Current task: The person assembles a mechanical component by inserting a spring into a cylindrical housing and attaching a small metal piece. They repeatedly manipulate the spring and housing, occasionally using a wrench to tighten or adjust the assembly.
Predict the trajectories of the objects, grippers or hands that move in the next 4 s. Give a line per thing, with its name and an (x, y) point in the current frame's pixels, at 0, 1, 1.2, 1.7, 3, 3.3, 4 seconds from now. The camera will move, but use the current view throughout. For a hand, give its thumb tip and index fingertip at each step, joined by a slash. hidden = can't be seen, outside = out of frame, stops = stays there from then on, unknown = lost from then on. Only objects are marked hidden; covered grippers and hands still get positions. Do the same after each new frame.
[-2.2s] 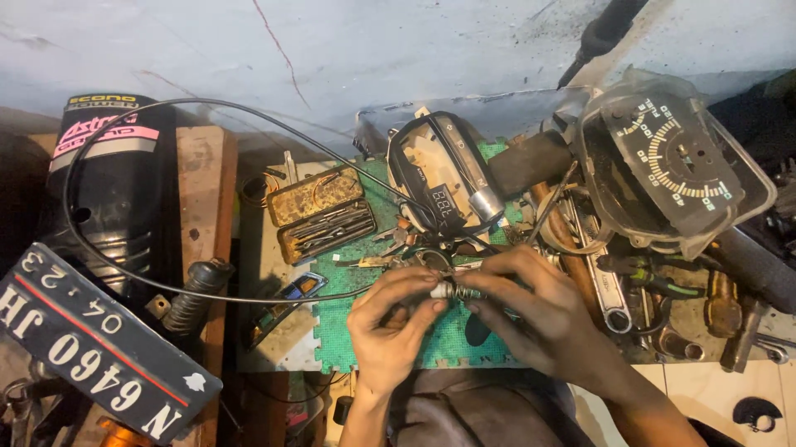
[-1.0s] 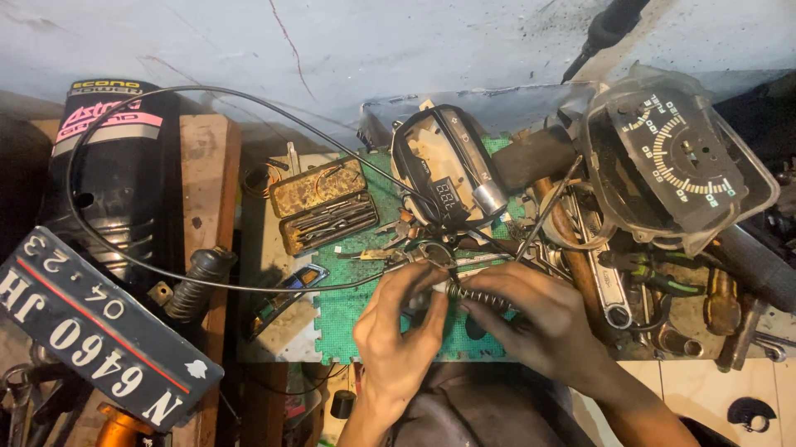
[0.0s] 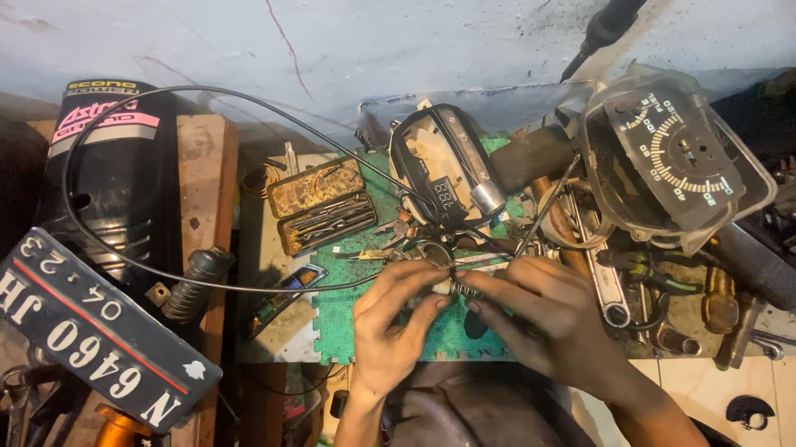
metal coil spring: (473, 292) (493, 298) (498, 302) (500, 302) (496, 299) (488, 293) (487, 289)
small white plastic retainer: (442, 287) (427, 289) (439, 286) (452, 293) (428, 310) (448, 303) (447, 301)
left hand: (444, 297)/(439, 271) (439, 299)/(430, 274) (444, 293)/(432, 269) (447, 303)/(445, 285) (447, 316)/(426, 292) (456, 308)/(439, 288) (448, 311)/(439, 287)
right hand: (479, 307)/(470, 271) (476, 314)/(483, 281) (476, 314)/(484, 280) (475, 311)/(475, 282) (479, 312)/(471, 278) (470, 306)/(461, 278) (471, 306)/(460, 276)

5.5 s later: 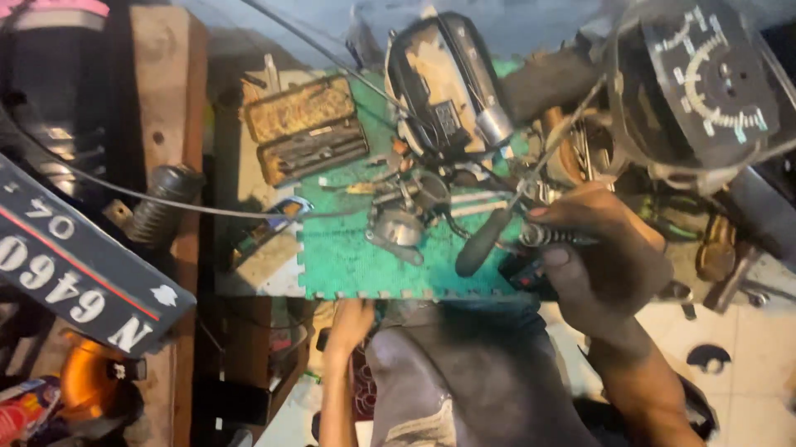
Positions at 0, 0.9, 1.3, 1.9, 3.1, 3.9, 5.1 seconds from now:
metal coil spring: (555, 236) (512, 259) (518, 256) (487, 239) (542, 194) (548, 207) (532, 235)
left hand: (372, 299)/(372, 289) (416, 322)/(420, 307) (425, 331)/(420, 294) (406, 300)/(411, 297) (379, 345)/(390, 320) (462, 232)/(464, 202) (469, 237)/(470, 207)
right hand: (548, 245)/(545, 217) (505, 266)/(502, 242) (508, 264)/(507, 242) (476, 248)/(472, 224) (503, 202)/(517, 169) (514, 228)/(527, 192) (502, 245)/(518, 214)

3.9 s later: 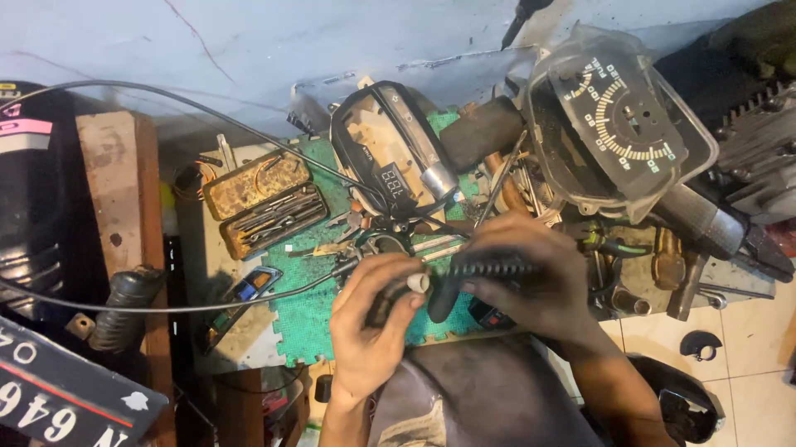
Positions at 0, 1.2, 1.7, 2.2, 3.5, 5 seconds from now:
metal coil spring: (491, 266) (482, 292) (469, 272) (462, 257) hidden (458, 307)
small white plastic retainer: (418, 283) (418, 286) (426, 286) (417, 287) (431, 307) (381, 301)
left hand: (416, 294)/(414, 266) (425, 296)/(422, 268) (429, 297)/(424, 266) (427, 296)/(418, 271) (435, 321)/(418, 309) (366, 310)/(378, 305)
right hand: (464, 287)/(470, 254) (457, 303)/(465, 274) (451, 295)/(463, 249) (447, 291)/(461, 224) (448, 324)/(437, 298) (448, 323)/(440, 292)

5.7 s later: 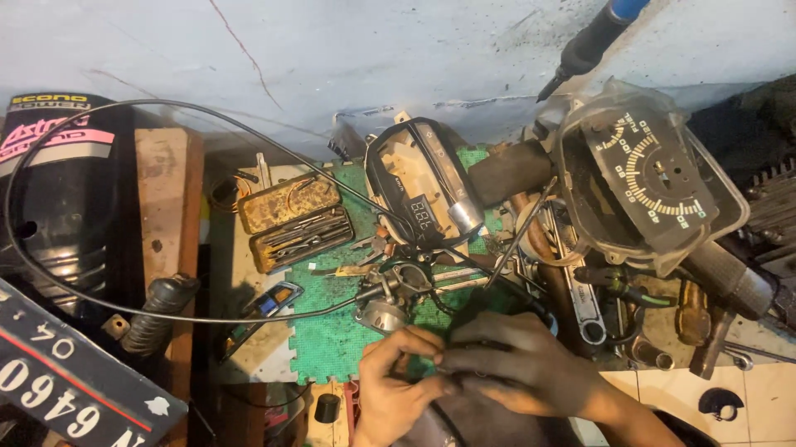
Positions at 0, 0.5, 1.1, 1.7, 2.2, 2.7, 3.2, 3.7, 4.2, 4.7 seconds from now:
metal coil spring: (527, 300) (553, 287) (619, 266) (535, 297) (524, 313) (519, 324) (537, 325) (500, 280) stops
small white plastic retainer: (479, 289) (524, 277) (578, 256) (501, 298) (473, 292) (477, 286) hidden hidden hidden hidden
gray metal cylindrical slide housing: (465, 216) (465, 216) (478, 210) (453, 296) (446, 286) (456, 285) (447, 299) (447, 314) (453, 313) (436, 306)
left hand: (454, 384)/(436, 358) (469, 261)/(457, 204) (472, 237)/(461, 183) (453, 321)/(454, 264) (441, 306)/(435, 258) (447, 299)/(441, 263) (441, 307)/(439, 264) (441, 310)/(446, 274) (453, 315)/(448, 276) (447, 312)/(429, 299)
right hand: (467, 383)/(448, 356) (517, 291)/(526, 267) (580, 263)/(584, 243) (501, 303)/(500, 269) (477, 317)/(486, 283) (474, 314)/(489, 277) (475, 320)/(498, 290) (469, 286)/(462, 257) (480, 293)/(468, 259) (469, 284)/(467, 263)

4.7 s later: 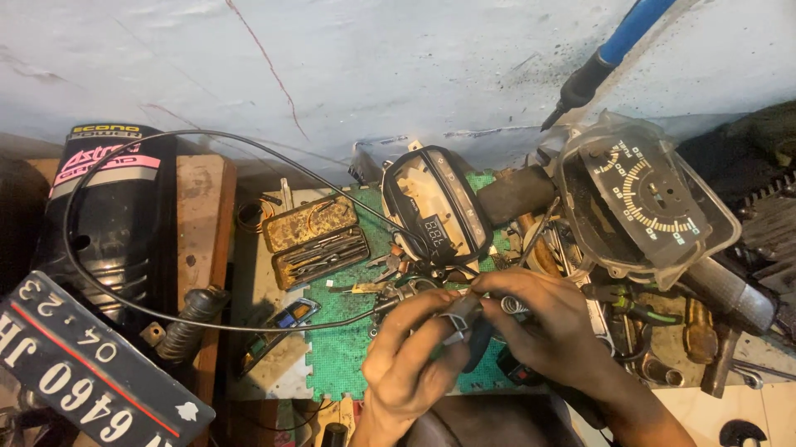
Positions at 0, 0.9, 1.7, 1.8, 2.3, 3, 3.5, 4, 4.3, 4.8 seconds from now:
metal coil spring: (514, 305) (526, 316) (516, 345) (515, 348) (509, 365) (477, 336) (516, 260) (547, 238) (548, 248) (525, 298)
gray metal cylindrical slide housing: (458, 318) (438, 311) (454, 327) (452, 326) (453, 322) (451, 330) (470, 302) (497, 278) (499, 285) (473, 301)
left hand: (462, 330)/(446, 316) (432, 311)/(421, 300) (456, 328)/(455, 297) (453, 326)/(453, 295) (446, 326)/(439, 298) (446, 338)/(447, 302) (480, 315)/(457, 286) (471, 310)/(467, 300) (474, 316)/(473, 304) (468, 311)/(468, 283)
right hand: (482, 304)/(481, 284) (481, 317)/(491, 284) (522, 352)/(534, 333) (508, 386)/(533, 366) (484, 375)/(474, 340) (475, 353)/(467, 329) (490, 306)/(538, 255) (515, 269)/(577, 218) (514, 282)/(576, 233) (508, 313)/(546, 279)

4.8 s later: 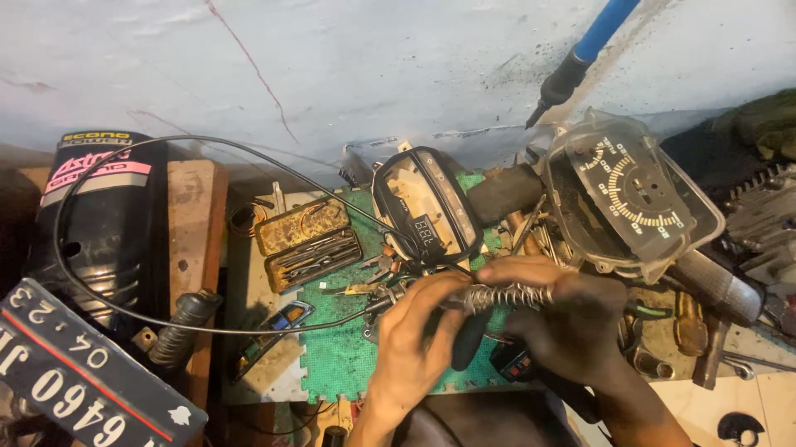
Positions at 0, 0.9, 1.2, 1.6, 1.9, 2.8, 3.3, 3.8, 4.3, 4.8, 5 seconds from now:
metal coil spring: (514, 296) hidden hidden hidden (532, 309) (538, 315) (538, 350) (518, 335) (522, 342) (516, 323) (516, 330)
small white plastic retainer: hidden hidden hidden hidden (494, 292) (483, 301) (477, 327) (467, 311) (466, 317) (459, 313) (458, 322)
gray metal cylindrical slide housing: (463, 299) (457, 311) (489, 307) (483, 303) (470, 296) (443, 308) (437, 320) (440, 313) (445, 316) (434, 318) (433, 321)
left hand: (459, 309)/(458, 281) (449, 310)/(453, 283) (441, 314)/(447, 298) (456, 318)/(453, 306) (447, 303)/(435, 286) (431, 306)/(433, 284) (419, 319)/(429, 294) (425, 313)/(432, 288) (435, 304)/(434, 291) (442, 324)/(435, 296) (437, 333)/(440, 305)
right hand: (497, 310)/(533, 277) (484, 331)/(471, 304) (502, 312)/(510, 295) (495, 306)/(507, 289) (492, 297)/(501, 276) (482, 312)/(488, 287) (486, 340)/(486, 313) (472, 326)/(479, 296) (471, 332)/(479, 306) (473, 323)/(476, 292) (470, 334)/(473, 301)

